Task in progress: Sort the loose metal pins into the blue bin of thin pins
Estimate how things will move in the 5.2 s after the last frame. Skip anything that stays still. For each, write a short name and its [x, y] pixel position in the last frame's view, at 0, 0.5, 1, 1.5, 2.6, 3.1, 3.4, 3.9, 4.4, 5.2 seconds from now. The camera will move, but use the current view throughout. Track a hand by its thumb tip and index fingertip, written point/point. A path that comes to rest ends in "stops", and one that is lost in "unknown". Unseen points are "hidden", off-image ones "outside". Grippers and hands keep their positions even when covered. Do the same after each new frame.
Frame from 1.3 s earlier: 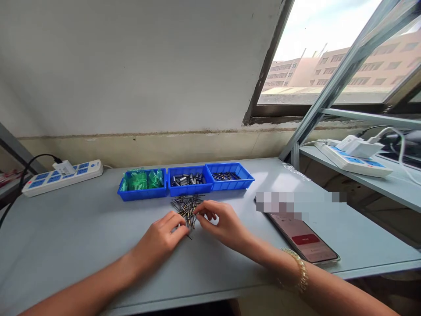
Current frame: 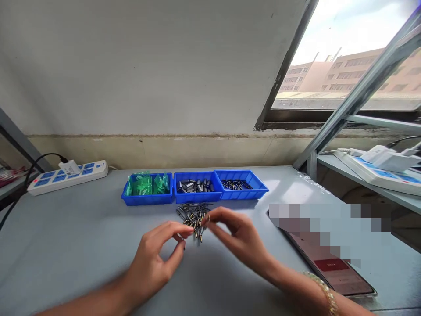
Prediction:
thin metal pin: hidden [187, 243] [194, 244] [196, 239] hidden hidden hidden hidden hidden hidden
thin metal pin: hidden hidden hidden hidden [183, 226] [190, 234] [196, 240] [232, 183] hidden hidden
thin metal pin: hidden hidden hidden hidden hidden hidden hidden hidden [182, 224] [193, 225]
left hand: [182, 241]/[196, 236] [180, 234]/[190, 242] [195, 249]/[196, 254] [188, 245]/[194, 242] [178, 222]/[183, 227] [204, 265]/[204, 267] [185, 244]/[194, 241] [179, 225]/[187, 221] [181, 222]/[184, 229] [211, 268]/[205, 272]
right hand: [206, 222]/[204, 224] [233, 191]/[225, 182] [198, 241]/[197, 249] [199, 236]/[197, 241] [200, 228]/[196, 223] [191, 257]/[189, 265] [200, 236]/[198, 243] [235, 186]/[229, 177] [213, 211]/[205, 213] [189, 263]/[187, 268]

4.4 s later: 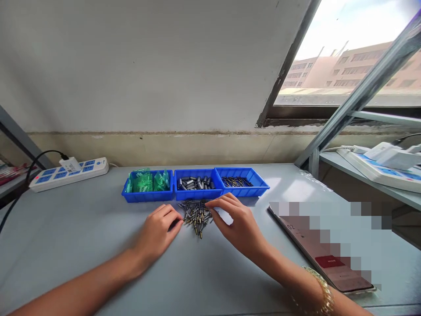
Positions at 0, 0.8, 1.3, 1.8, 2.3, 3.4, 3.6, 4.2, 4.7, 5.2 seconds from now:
thin metal pin: [182, 220] [193, 221] [201, 222] hidden hidden hidden hidden hidden hidden hidden
thin metal pin: hidden hidden hidden hidden [211, 220] [194, 241] [195, 240] [196, 235] hidden hidden
left hand: [180, 219]/[184, 225] [210, 264]/[204, 268] [184, 241]/[198, 231] [184, 237]/[200, 232] [182, 238]/[199, 238] [202, 244]/[198, 245] [217, 266]/[211, 269] [186, 244]/[198, 240] [180, 241]/[192, 245] [180, 239]/[188, 244]
right hand: [213, 208]/[205, 210] [188, 258]/[186, 263] [203, 219]/[198, 225] [214, 217]/[204, 209] [217, 216]/[211, 222] [197, 240]/[197, 246] [190, 259]/[190, 267] [192, 240]/[195, 241] [235, 182]/[230, 174] [216, 215]/[213, 220]

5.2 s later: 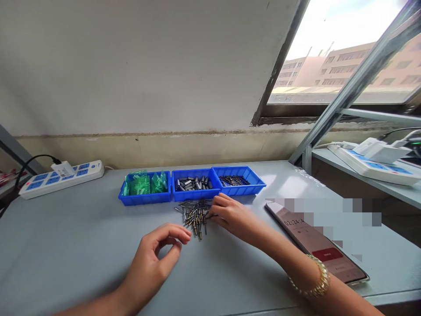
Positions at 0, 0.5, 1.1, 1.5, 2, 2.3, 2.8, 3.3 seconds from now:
thin metal pin: [209, 216] [196, 240] [196, 240] [203, 219] hidden hidden hidden hidden
thin metal pin: hidden hidden hidden hidden hidden [206, 211] [208, 225] [195, 242]
left hand: [180, 242]/[189, 247] [195, 246]/[194, 243] [194, 247]/[195, 241] [186, 247]/[196, 239] [183, 246]/[192, 238] [184, 245]/[193, 241] [188, 245]/[192, 235] [201, 254]/[201, 250]
right hand: [215, 215]/[212, 221] [201, 240]/[201, 239] [200, 237]/[199, 243] [203, 221]/[202, 223] [218, 200]/[211, 200] [209, 210]/[205, 216] [211, 228]/[214, 225] [196, 241]/[197, 250]

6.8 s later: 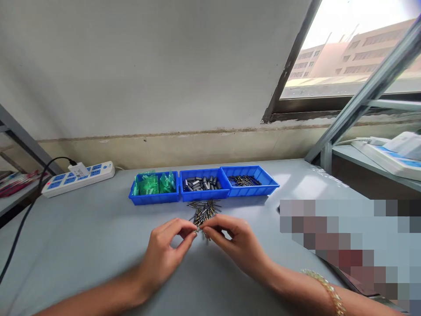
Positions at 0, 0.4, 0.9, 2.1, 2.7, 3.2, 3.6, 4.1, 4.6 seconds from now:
thin metal pin: [199, 229] [200, 243] [232, 182] hidden hidden hidden hidden hidden hidden
thin metal pin: hidden [185, 223] [185, 223] hidden [214, 200] hidden hidden hidden hidden
left hand: [195, 234]/[200, 235] [202, 246]/[204, 247] [187, 229]/[195, 220] [209, 252]/[210, 260] [190, 241]/[200, 230] [190, 223]/[195, 217] [193, 221]/[200, 217] [187, 223]/[197, 220] [184, 228]/[194, 225]
right hand: [204, 227]/[202, 235] [202, 241]/[201, 246] [233, 190]/[226, 187] [198, 248]/[197, 252] [221, 203]/[217, 204] [222, 198]/[215, 198] [213, 212]/[206, 217] [217, 224]/[213, 236] [212, 219]/[211, 225]

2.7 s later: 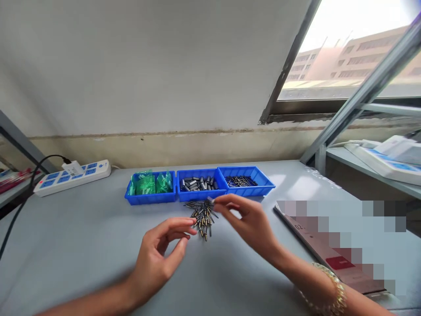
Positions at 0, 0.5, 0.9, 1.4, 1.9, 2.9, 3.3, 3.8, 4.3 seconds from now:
thin metal pin: hidden hidden hidden hidden [182, 225] [197, 248] [201, 230] hidden hidden
left hand: [185, 242]/[195, 231] [186, 224]/[191, 218] [189, 222]/[196, 218] [183, 224]/[193, 220] [180, 228]/[190, 225] [205, 249]/[204, 246] [189, 241]/[200, 234] [180, 236]/[192, 229] [181, 233]/[192, 232]
right hand: [218, 204]/[214, 205] [219, 199]/[212, 199] [209, 213]/[202, 218] [213, 225]/[208, 236] [209, 220]/[207, 226] [196, 246]/[198, 253] [201, 229]/[201, 231] [224, 197]/[216, 194] [219, 213]/[219, 219]

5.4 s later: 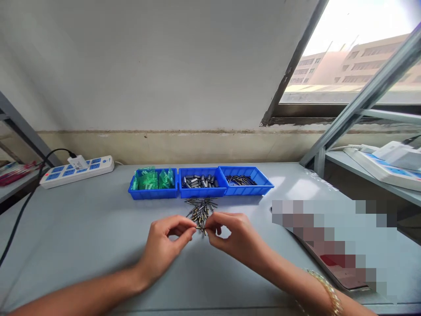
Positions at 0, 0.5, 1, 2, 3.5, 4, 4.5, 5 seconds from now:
thin metal pin: [201, 229] [206, 212] [212, 197] hidden hidden hidden hidden hidden
thin metal pin: hidden [213, 254] [213, 254] [213, 234] [227, 188] hidden hidden hidden
left hand: [195, 229]/[197, 229] [202, 242]/[203, 238] [187, 234]/[199, 222] [187, 231]/[196, 226] [184, 230]/[197, 227] [187, 216]/[195, 212] [180, 217]/[188, 213] [186, 221]/[197, 225]
right hand: [212, 230]/[208, 235] [198, 243]/[195, 247] [218, 199]/[215, 199] [217, 243]/[214, 246] [229, 190]/[224, 190] [226, 194]/[219, 194] [200, 221]/[193, 221] [215, 205]/[208, 208]

